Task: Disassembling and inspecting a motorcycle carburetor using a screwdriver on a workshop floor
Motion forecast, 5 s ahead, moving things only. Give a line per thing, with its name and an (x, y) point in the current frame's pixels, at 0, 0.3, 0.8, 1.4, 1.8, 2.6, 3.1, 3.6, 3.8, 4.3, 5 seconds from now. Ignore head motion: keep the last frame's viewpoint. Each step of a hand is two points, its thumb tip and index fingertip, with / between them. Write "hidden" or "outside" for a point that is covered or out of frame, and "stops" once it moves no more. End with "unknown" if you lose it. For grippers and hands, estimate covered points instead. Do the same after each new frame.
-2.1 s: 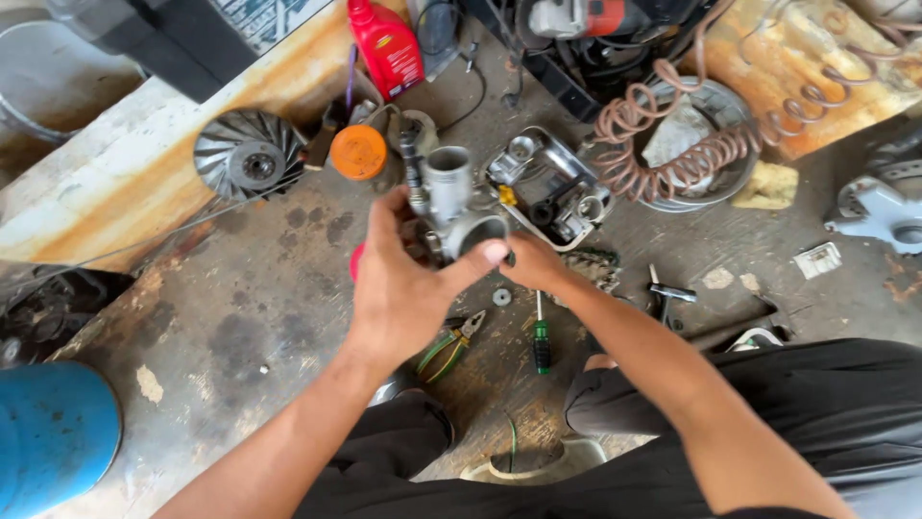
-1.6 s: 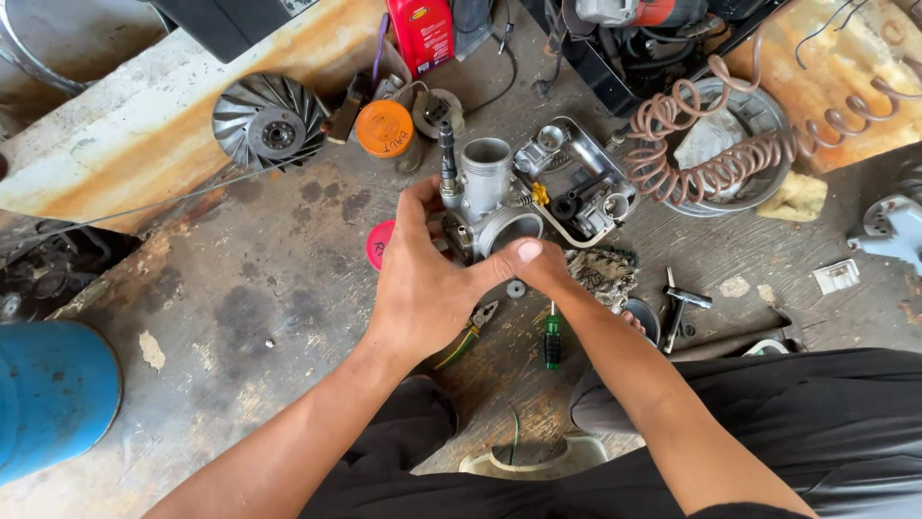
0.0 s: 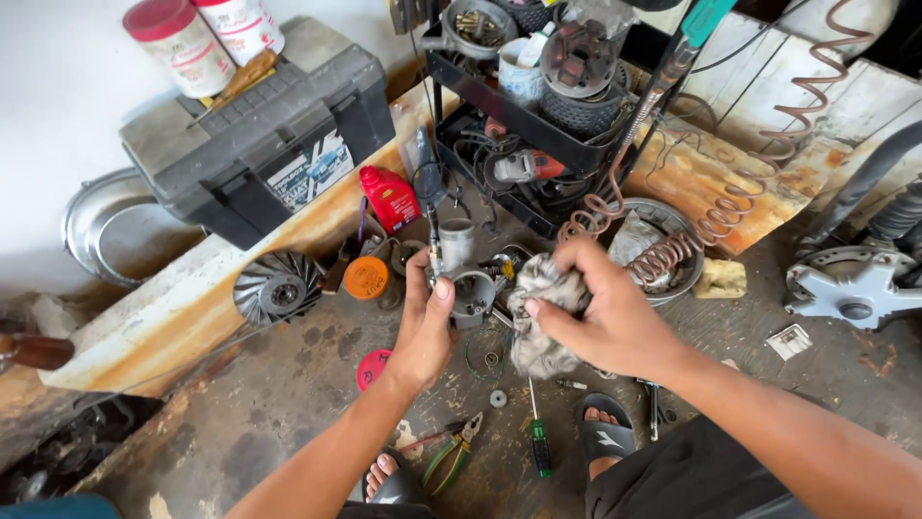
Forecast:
silver metal carburetor body: (461, 277) (462, 278) (473, 276) (469, 267) (461, 278) (474, 285) (479, 288) (456, 281) (457, 284) (464, 282) (482, 283)
dirty patterned rag: (547, 314) (508, 310) (483, 275) (507, 279) (528, 293) (502, 258) (483, 279) (510, 287) (512, 290) (493, 280) (514, 278)
left hand: (442, 277)/(444, 245) (452, 282)/(438, 243) (482, 281)/(446, 240) (471, 275)/(439, 235) (434, 283)/(433, 228) (485, 298)/(447, 263) (478, 283)/(456, 264) (422, 279)/(433, 241) (426, 281)/(432, 240) (430, 279)/(442, 249) (455, 272)/(468, 256)
right hand: (546, 313)/(550, 280) (543, 313)/(516, 301) (487, 326)/(501, 295) (499, 291)/(488, 297) (569, 306)/(557, 295) (514, 318)/(501, 317) (532, 319)/(498, 315) (549, 274)/(546, 273) (544, 296)/(539, 282) (500, 334)/(486, 312) (515, 328)/(493, 300)

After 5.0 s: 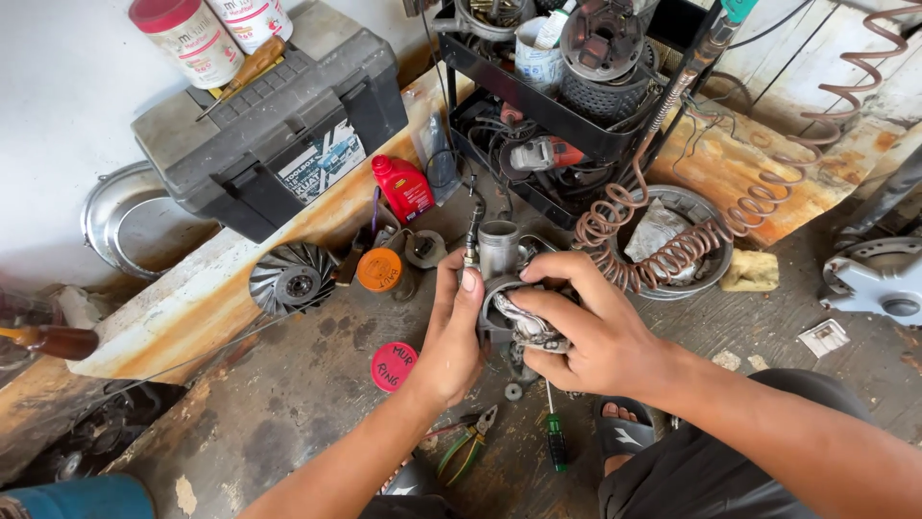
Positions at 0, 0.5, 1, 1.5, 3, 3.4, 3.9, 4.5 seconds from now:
silver metal carburetor body: (497, 278) (493, 275) (492, 274) (492, 275) (479, 268) (473, 276) stops
dirty patterned rag: (530, 320) (516, 333) (517, 329) (515, 328) (510, 340) (542, 328) (532, 329) (530, 334)
left hand: (468, 269)/(482, 249) (460, 267)/(476, 251) (463, 265)/(473, 251) (471, 265)/(469, 253) (468, 266)/(451, 248) (445, 276)/(450, 241) (466, 285)/(441, 242) (476, 298)/(429, 246)
right hand: (531, 329)/(508, 300) (513, 321)/(491, 312) (518, 312)/(494, 313) (510, 303)/(504, 309) (517, 303)/(486, 298) (556, 320)/(545, 308) (547, 319)/(525, 315) (520, 322)/(516, 313)

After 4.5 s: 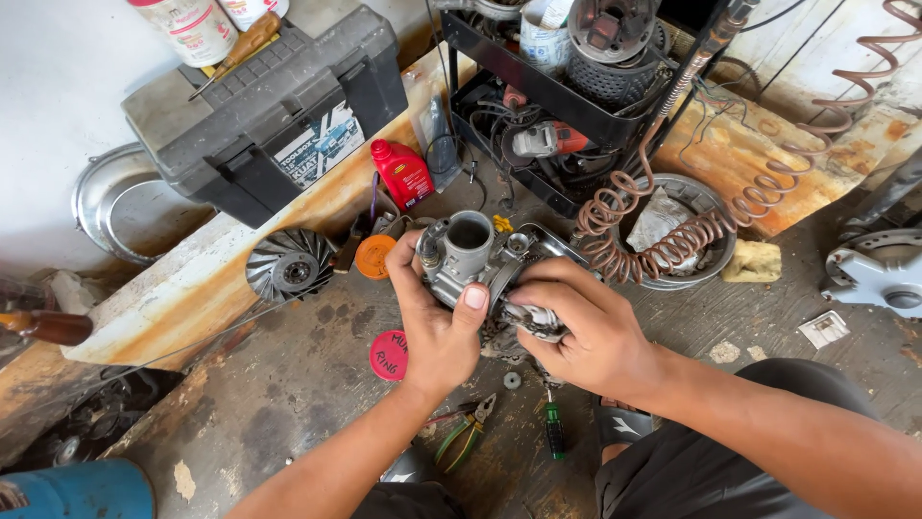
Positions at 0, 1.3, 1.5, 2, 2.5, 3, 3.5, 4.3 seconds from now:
silver metal carburetor body: (467, 262) (469, 265) (470, 271) (475, 265) (485, 269) (490, 262) (505, 274) (496, 281)
dirty patterned rag: (527, 323) (554, 331) (579, 311) (548, 317) (557, 313) (551, 292) (564, 317) (562, 284)
left hand: (473, 287)/(425, 234) (488, 291)/(431, 236) (484, 304)/(434, 236) (450, 277)/(443, 230) (532, 316)/(449, 250) (527, 306)/(460, 257) (529, 320)/(465, 267) (539, 325)/(455, 252)
right hand: (517, 311)/(514, 302) (551, 302)/(535, 298) (581, 299)/(567, 292) (557, 299)/(548, 292) (557, 262)/(535, 252) (542, 279)/(538, 249) (557, 243)/(548, 253) (572, 286)/(552, 259)

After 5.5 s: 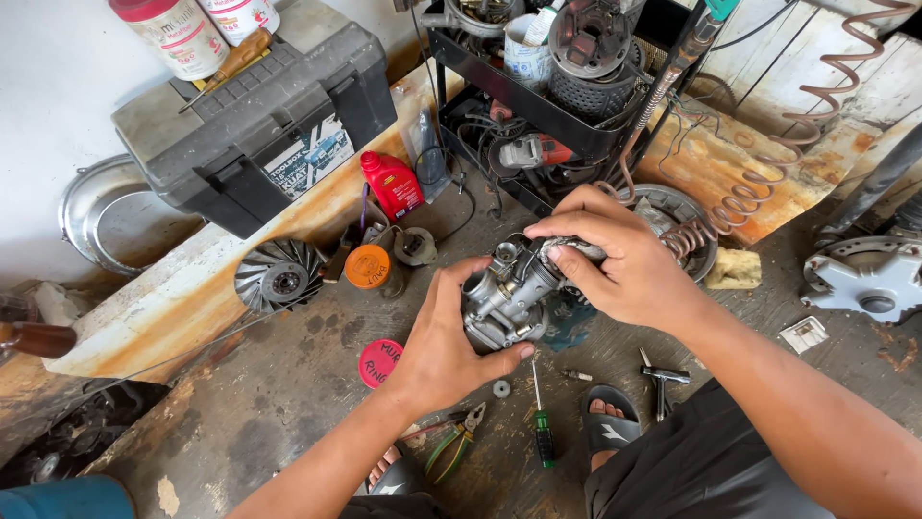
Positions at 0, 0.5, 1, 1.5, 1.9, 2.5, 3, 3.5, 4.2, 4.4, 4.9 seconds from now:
silver metal carburetor body: (507, 300) (510, 303) (492, 290) (421, 271) (453, 287) (483, 294) (500, 305) (510, 321) (511, 335) (515, 353) (496, 335)
dirty patterned rag: (571, 277) (579, 290) (590, 273) (515, 338) (572, 278) (530, 292) (541, 301) (558, 315) (565, 315) (572, 339) (576, 319)
left hand: (528, 352)/(486, 255) (524, 351)/(489, 257) (508, 337)/(468, 249) (453, 305)/(394, 232) (460, 331)/(429, 236) (492, 337)/(483, 238) (499, 346)/(491, 247) (491, 365)/(491, 278) (529, 411)/(485, 265) (517, 397)/(507, 291) (499, 371)/(491, 275)
right hand: (557, 246)/(534, 235) (563, 268)/(533, 257) (584, 246)/(562, 228) (492, 328)/(483, 309) (562, 235)/(566, 233) (529, 284)/(528, 257) (518, 305)/(519, 276) (535, 320)/(529, 288) (522, 319)/(541, 292) (537, 349)/(545, 314) (558, 270)/(547, 278)

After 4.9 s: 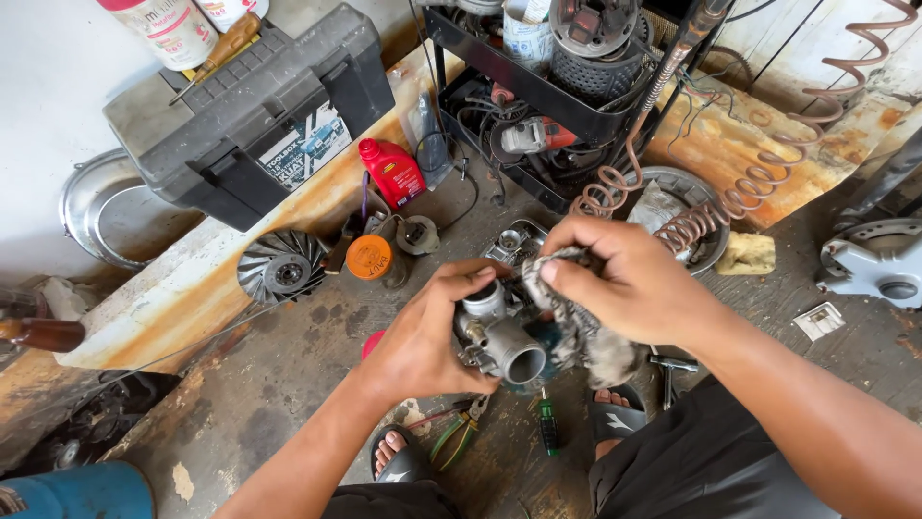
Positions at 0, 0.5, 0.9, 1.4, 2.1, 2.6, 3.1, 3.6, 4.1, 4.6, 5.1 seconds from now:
silver metal carburetor body: (496, 334) (516, 351) (529, 372) (511, 348) (511, 332) (505, 311) (501, 306) (501, 308) (510, 320) (524, 344) (520, 336)
dirty patterned rag: (576, 320) (559, 307) (567, 340) (562, 315) (557, 312) (527, 285) (547, 276) (528, 274) (549, 293) (575, 302) (584, 352)
left hand: (499, 371)/(489, 274) (500, 395)/(519, 291) (495, 417)/(532, 317) (487, 400)/(513, 290) (493, 382)/(498, 279) (502, 361)/(479, 265) (509, 354)/(478, 261) (508, 351)/(482, 249) (501, 353)/(502, 311) (501, 343)/(497, 279) (509, 352)/(496, 335)
right hand: (558, 270)/(548, 277) (531, 324)/(546, 303) (564, 357)/(565, 329) (539, 332)/(560, 317) (539, 299)/(535, 300) (539, 295)/(526, 287) (568, 246)/(547, 230) (528, 306)/(504, 305) (570, 315)/(535, 297) (584, 254)/(570, 246) (549, 320)/(560, 322)

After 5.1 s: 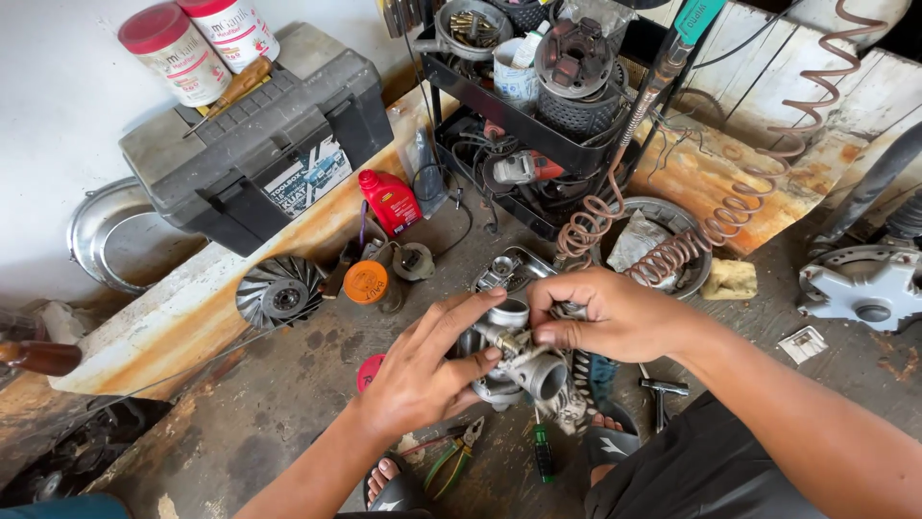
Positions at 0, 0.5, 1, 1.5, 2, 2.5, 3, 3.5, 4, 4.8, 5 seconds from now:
silver metal carburetor body: (513, 353) (494, 336) (486, 326) (484, 332) (483, 334) (480, 338) (487, 333) (459, 324) (474, 338) (475, 352) (473, 354)
dirty patterned rag: (573, 368) (534, 374) (518, 375) (520, 381) (523, 384) (525, 389) (531, 372) (540, 309) (527, 364) (522, 358) (520, 353)
left hand: (503, 369)/(490, 352) (495, 366)/(469, 328) (459, 325)/(448, 324) (454, 328)/(456, 332) (456, 327)/(447, 325) (450, 325)/(444, 324) (463, 340)/(457, 321) (490, 351)/(449, 283) (496, 379)/(473, 299) (491, 387)/(477, 299) (493, 393)/(478, 303)
right hand: (540, 338)/(550, 339) (515, 310)/(517, 311) (516, 318)/(520, 323) (527, 327)/(523, 339) (518, 333)/(529, 334) (514, 339)/(530, 340) (536, 313)/(535, 336) (545, 276)/(538, 241) (507, 327)/(484, 327) (530, 301)/(510, 296) (524, 312)/(499, 316)

